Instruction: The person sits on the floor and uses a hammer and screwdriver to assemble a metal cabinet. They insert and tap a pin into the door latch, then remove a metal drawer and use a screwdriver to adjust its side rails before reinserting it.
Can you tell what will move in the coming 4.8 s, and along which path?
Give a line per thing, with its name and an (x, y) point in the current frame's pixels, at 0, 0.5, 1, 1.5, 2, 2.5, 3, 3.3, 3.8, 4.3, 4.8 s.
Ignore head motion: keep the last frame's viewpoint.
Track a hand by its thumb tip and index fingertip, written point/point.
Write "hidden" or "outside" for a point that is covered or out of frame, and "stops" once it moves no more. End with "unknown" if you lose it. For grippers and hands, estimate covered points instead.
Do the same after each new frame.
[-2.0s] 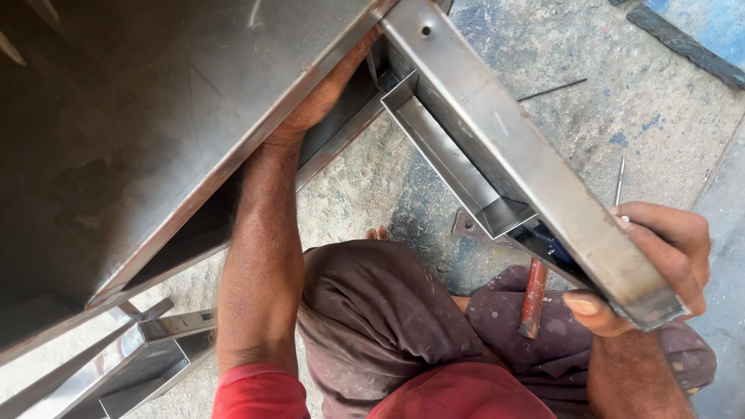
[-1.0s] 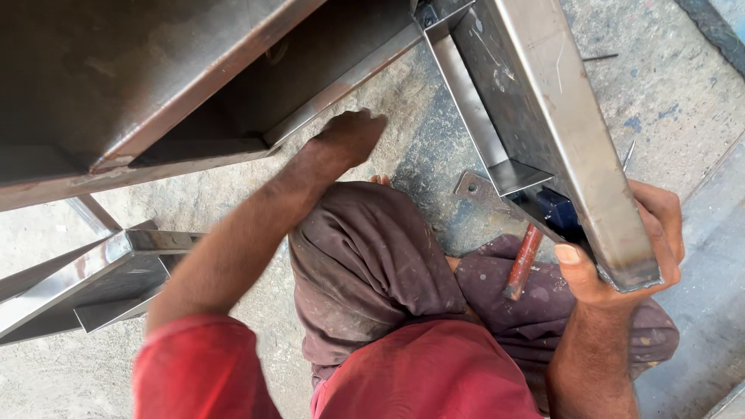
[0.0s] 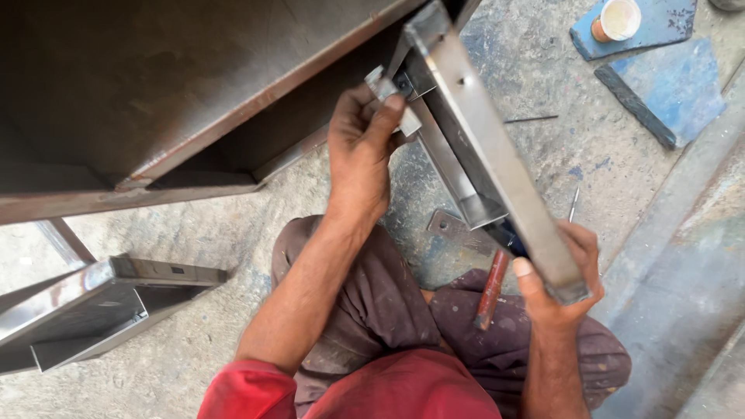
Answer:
steel cabinet door with inner pocket: (483, 163) (502, 164) (494, 182) (493, 184) (493, 185) (489, 194) (493, 242) (492, 253) (497, 260) (495, 251) (496, 252)
small metal hinge pin plate: (392, 101) (477, 83) hidden hidden hidden hidden hidden hidden hidden hidden hidden
small screw: hidden hidden hidden hidden hidden hidden hidden hidden (557, 247) (533, 216) (535, 215)
left hand: (396, 97)/(391, 91) (485, 93)/(465, 60) (471, 105)/(463, 73) (478, 120)/(473, 79) (473, 119)/(477, 85) (473, 112)/(485, 88) (513, 148)/(530, 153) (513, 166)/(525, 169) (518, 184)/(529, 183) (525, 183)/(530, 190) (530, 186)/(526, 204)
right hand: (518, 258)/(547, 226) (523, 275)/(553, 240) (502, 280)/(526, 256) (500, 285)/(522, 263) (503, 285)/(524, 262) (489, 294)/(516, 269) (451, 334)/(498, 307) (463, 364)/(512, 306) (557, 256)/(566, 246) (532, 222)/(542, 217) (534, 218)/(547, 211)

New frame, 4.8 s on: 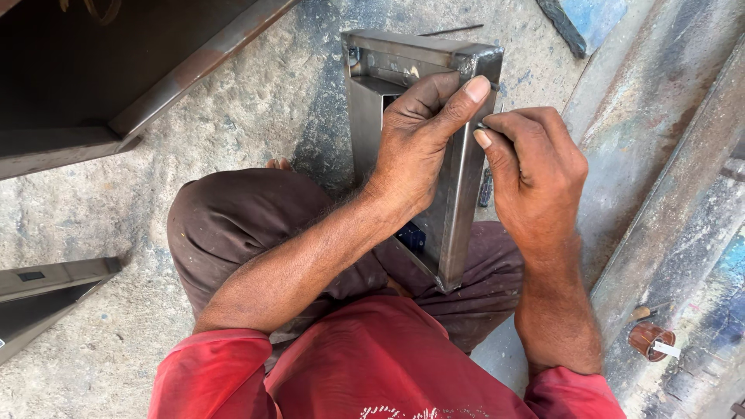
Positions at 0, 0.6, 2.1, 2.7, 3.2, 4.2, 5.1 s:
small screw: (480, 127) (471, 128) (487, 135) (482, 136) (479, 139) (472, 139) (454, 132)
left hand: (476, 92)/(470, 115) (470, 97)/(472, 110) (482, 101)/(489, 101) (471, 105)/(480, 98) (464, 110)/(473, 105) (457, 110)/(466, 102) (437, 106)/(447, 103)
right hand: (478, 131)/(493, 120) (467, 131)/(494, 122) (484, 145)/(500, 128) (478, 147)/(499, 132) (478, 149)/(494, 138) (469, 148)/(489, 143) (504, 133)/(502, 140)

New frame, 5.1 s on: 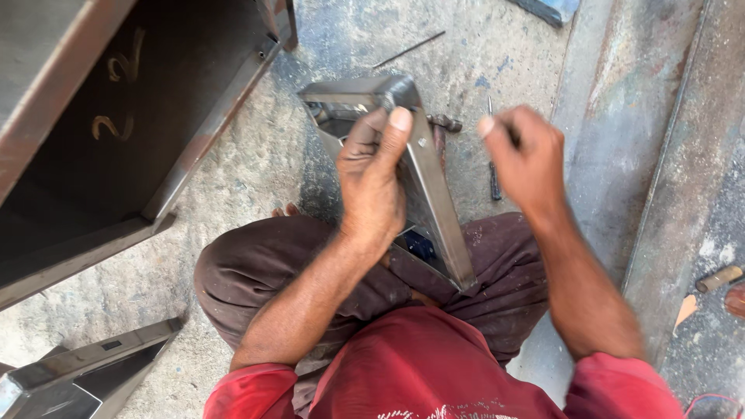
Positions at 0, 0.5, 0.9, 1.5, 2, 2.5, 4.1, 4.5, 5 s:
steel cabinet door with inner pocket: (413, 186) (396, 187) (389, 184) (380, 161) (380, 162) (382, 166) (367, 165) (356, 166) (371, 175)
small screw: (421, 142) (391, 135) (376, 119) (373, 87) (400, 83) (418, 80) (392, 83) (438, 72) hidden
black-handled screwdriver: (492, 157) (494, 142) (496, 140) (496, 91) (520, 80) (542, 73) (501, 57) (564, 39) (502, 46)
left hand: (398, 124)/(409, 118) (362, 112)/(372, 115) (344, 92)/(356, 98) (353, 68)/(366, 71) (359, 71)/(372, 73) (362, 74)/(377, 88) (341, 67)/(364, 99) (333, 64)/(365, 91) (336, 72)/(355, 88)
right hand: (488, 125)/(490, 131) (461, 140)/(469, 153) (488, 161)/(500, 155) (580, 128)/(548, 86) (597, 109)/(563, 67) (611, 95)/(606, 71) (575, 68)/(552, 58) (629, 46)/(642, 16) (513, 85)/(536, 62)

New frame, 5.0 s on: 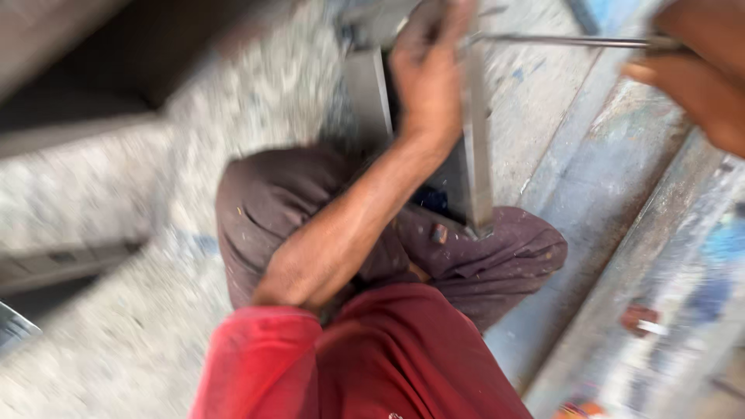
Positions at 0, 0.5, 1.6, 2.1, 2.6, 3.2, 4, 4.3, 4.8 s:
steel cabinet door with inner pocket: (436, 134) (413, 122) (342, 272) (280, 275) (296, 301) stops
black-handled screwdriver: (605, 42) (527, 146) (496, 155) stops
flat iron bar with hole: hidden (441, 183) (441, 183) (406, 164) (435, 159) (336, 288) (278, 253) (270, 235) (260, 232)
left hand: (455, 4)/(461, 31) (440, 53)/(409, 19) (482, 256)/(450, 227) (383, 243)/(355, 216) (319, 315)/(298, 290) (279, 301)/(254, 271) (195, 261)/(208, 283) (194, 242)/(201, 267) (222, 262)/(188, 279)
right hand: (627, 83)/(652, 68) (522, 156)/(541, 138) (414, 328)/(381, 267) (388, 184)/(402, 143) (415, 155)/(438, 122) (375, 284)/(383, 230) (340, 240)/(335, 242) (336, 210)/(334, 223) (326, 220)/(326, 232)

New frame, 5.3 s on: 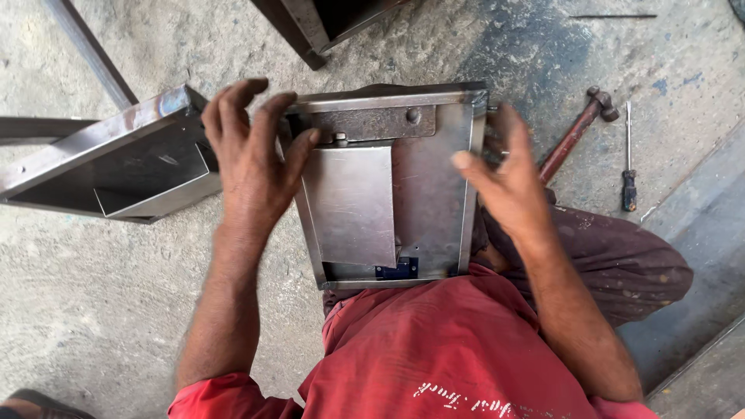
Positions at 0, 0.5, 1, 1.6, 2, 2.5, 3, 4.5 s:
steel cabinet door with inner pocket: (387, 190) (388, 187) (382, 187) (371, 196) (372, 198) (367, 199) (363, 224) (375, 247)
flat iron bar with hole: (367, 123) (369, 125) (387, 126) (366, 135) (373, 139) (363, 149) (363, 199) (377, 239)
ball-peen hammer with red handle: (570, 137) (570, 137) (570, 137) (565, 147) (611, 141) (590, 182) (671, 205) (614, 154)
left hand: (319, 136)/(291, 101) (318, 140)/(346, 95) (346, 142)/(357, 100) (323, 153)/(311, 121) (326, 160)/(309, 138) (312, 178)/(295, 149) (301, 233)/(269, 189) (310, 271)/(275, 240)
right hand: (452, 152)/(502, 102) (496, 133)/(464, 115) (530, 132)/(457, 113) (546, 144)/(568, 136) (589, 177)/(585, 171) (567, 220)/(583, 191) (645, 243)/(671, 204) (687, 236)/(681, 181)

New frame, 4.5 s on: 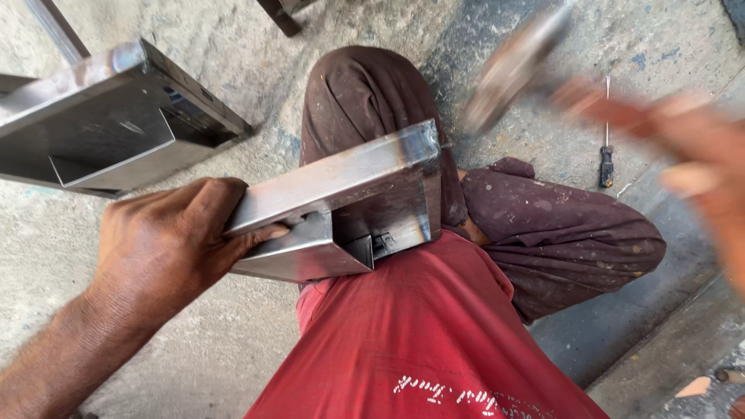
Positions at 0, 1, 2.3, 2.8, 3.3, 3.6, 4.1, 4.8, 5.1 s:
steel cabinet door with inner pocket: (343, 212) (344, 214) (323, 169) (346, 169) stops
flat iron bar with hole: (343, 200) hidden (287, 107) (339, 99) (337, 100) (335, 101) (334, 105) (335, 110) (328, 112)
ball-peen hammer with red handle: (588, 102) (602, 129) (538, 138) (569, 141) (547, 119) (538, 115) (500, 143) (498, 156) (476, 159)
left hand: (271, 234)/(233, 202) (281, 235)/(240, 206) (252, 139)/(238, 112) (302, 125)/(287, 91) (299, 124)/(282, 91) (300, 125)/(284, 93) (298, 129)/(279, 113) (294, 132)/(272, 112) (292, 131)/(279, 114)
right hand: (659, 192)/(656, 135) (640, 204)/(650, 150) (541, 170)/(544, 146) (445, 161)/(453, 122) (526, 131)/(552, 123) (525, 137)/(537, 129) (492, 183)/(512, 161) (495, 181)/(492, 146) (479, 169)/(466, 142)

